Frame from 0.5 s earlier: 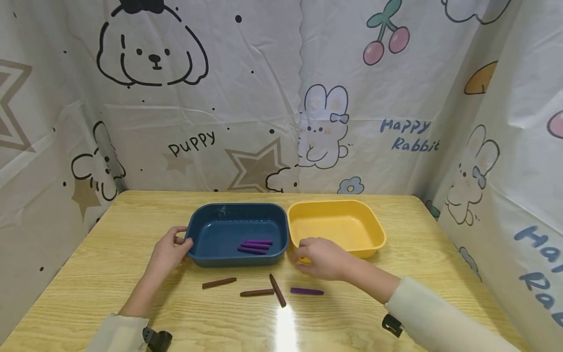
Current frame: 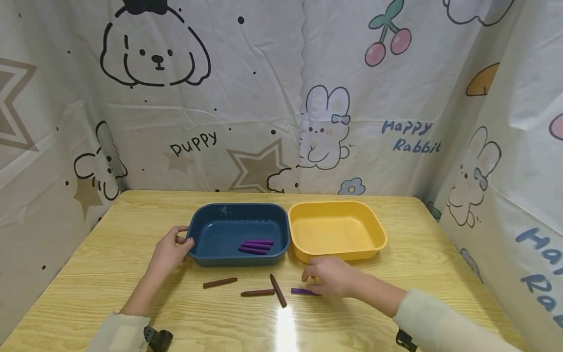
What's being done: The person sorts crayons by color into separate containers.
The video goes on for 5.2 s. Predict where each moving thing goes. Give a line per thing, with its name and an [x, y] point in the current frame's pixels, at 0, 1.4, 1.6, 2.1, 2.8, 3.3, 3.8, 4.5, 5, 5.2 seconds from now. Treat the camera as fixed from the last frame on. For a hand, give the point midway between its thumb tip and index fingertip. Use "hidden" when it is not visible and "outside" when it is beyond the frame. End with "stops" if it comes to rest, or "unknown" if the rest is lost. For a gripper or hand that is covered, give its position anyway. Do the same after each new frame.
purple crayon: [306, 291] [306, 291] [307, 291] [310, 280] [302, 266] [292, 258] [283, 251] [273, 239] [264, 236] [261, 235]
right hand: [305, 282] [306, 290] [307, 289] [310, 279] [303, 265] [291, 258] [283, 251] [273, 239] [266, 236] [263, 236]

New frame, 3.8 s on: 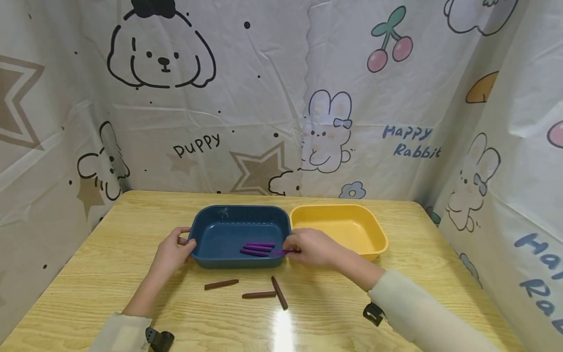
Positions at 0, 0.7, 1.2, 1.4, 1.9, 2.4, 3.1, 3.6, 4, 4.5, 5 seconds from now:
purple crayon: [286, 252] [276, 240] [266, 238] [264, 237] [261, 236] [261, 238] [257, 239] [258, 239] [264, 240] stops
right hand: [285, 253] [275, 241] [268, 238] [265, 238] [262, 237] [262, 237] [262, 237] [262, 236] [260, 232] [266, 229] [279, 228]

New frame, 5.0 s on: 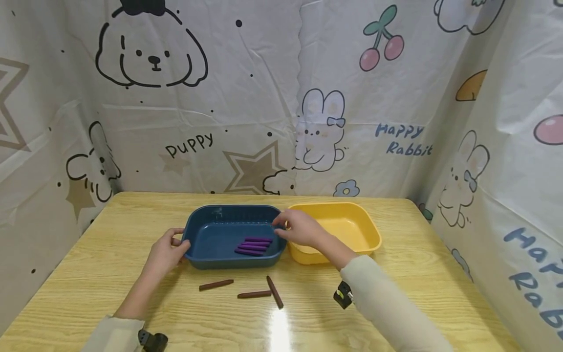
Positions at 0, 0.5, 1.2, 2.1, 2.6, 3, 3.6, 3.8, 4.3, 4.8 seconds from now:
brown crayon: [216, 285] [216, 285] [216, 285] [216, 285] [216, 285] [217, 284] [217, 284] [220, 286] [233, 282] [245, 263]
left hand: [189, 235] [190, 235] [190, 235] [181, 250] [207, 278] [220, 283] [219, 283] [221, 285] [233, 282] [245, 262]
right hand: [274, 228] [296, 223] [337, 218] [365, 219] stops

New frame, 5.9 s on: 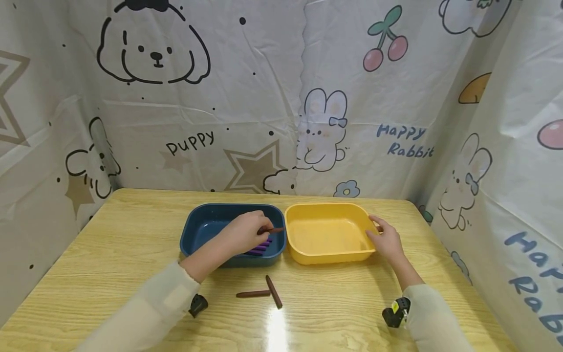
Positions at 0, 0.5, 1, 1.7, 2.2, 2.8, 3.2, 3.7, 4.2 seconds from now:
brown crayon: [270, 231] [288, 228] [301, 223] [309, 226] [311, 231] [311, 235] [310, 239] [304, 239] [304, 239]
left hand: [271, 233] [285, 230] [298, 225] [306, 228] [308, 233] [305, 236] [307, 236] [311, 235] [313, 235]

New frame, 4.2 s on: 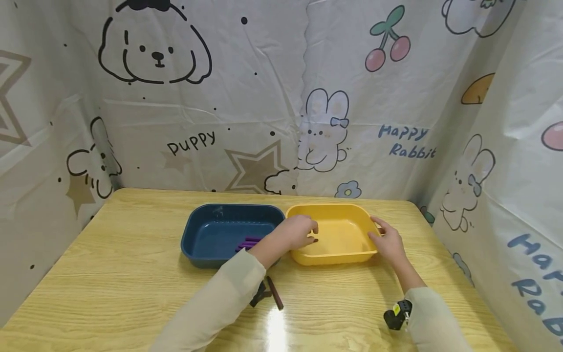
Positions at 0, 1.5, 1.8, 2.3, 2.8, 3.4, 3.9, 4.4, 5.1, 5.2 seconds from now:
brown crayon: [257, 295] [257, 295] [257, 295] [256, 294] [257, 293] [258, 294] [256, 286] [265, 264] [286, 248] [290, 246]
left hand: [315, 236] [259, 268] [254, 283] [255, 290] [257, 293] [259, 294] [258, 286] [266, 265] [287, 251] [290, 249]

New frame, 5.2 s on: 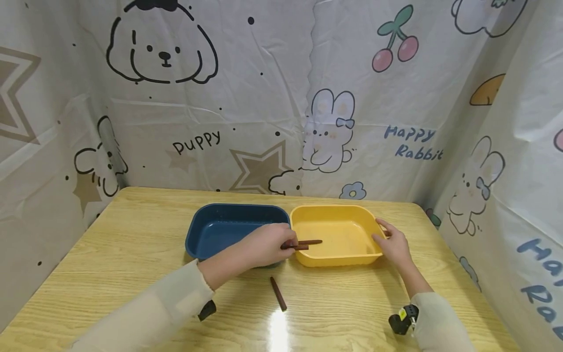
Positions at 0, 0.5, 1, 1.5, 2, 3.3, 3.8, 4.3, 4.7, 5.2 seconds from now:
brown crayon: [295, 247] [309, 241] [318, 237] [319, 241] [318, 243] [313, 250] stops
left hand: [294, 250] [308, 242] [317, 240] [317, 243] [314, 243] [318, 240] [314, 241] [301, 257] [292, 274] [280, 288]

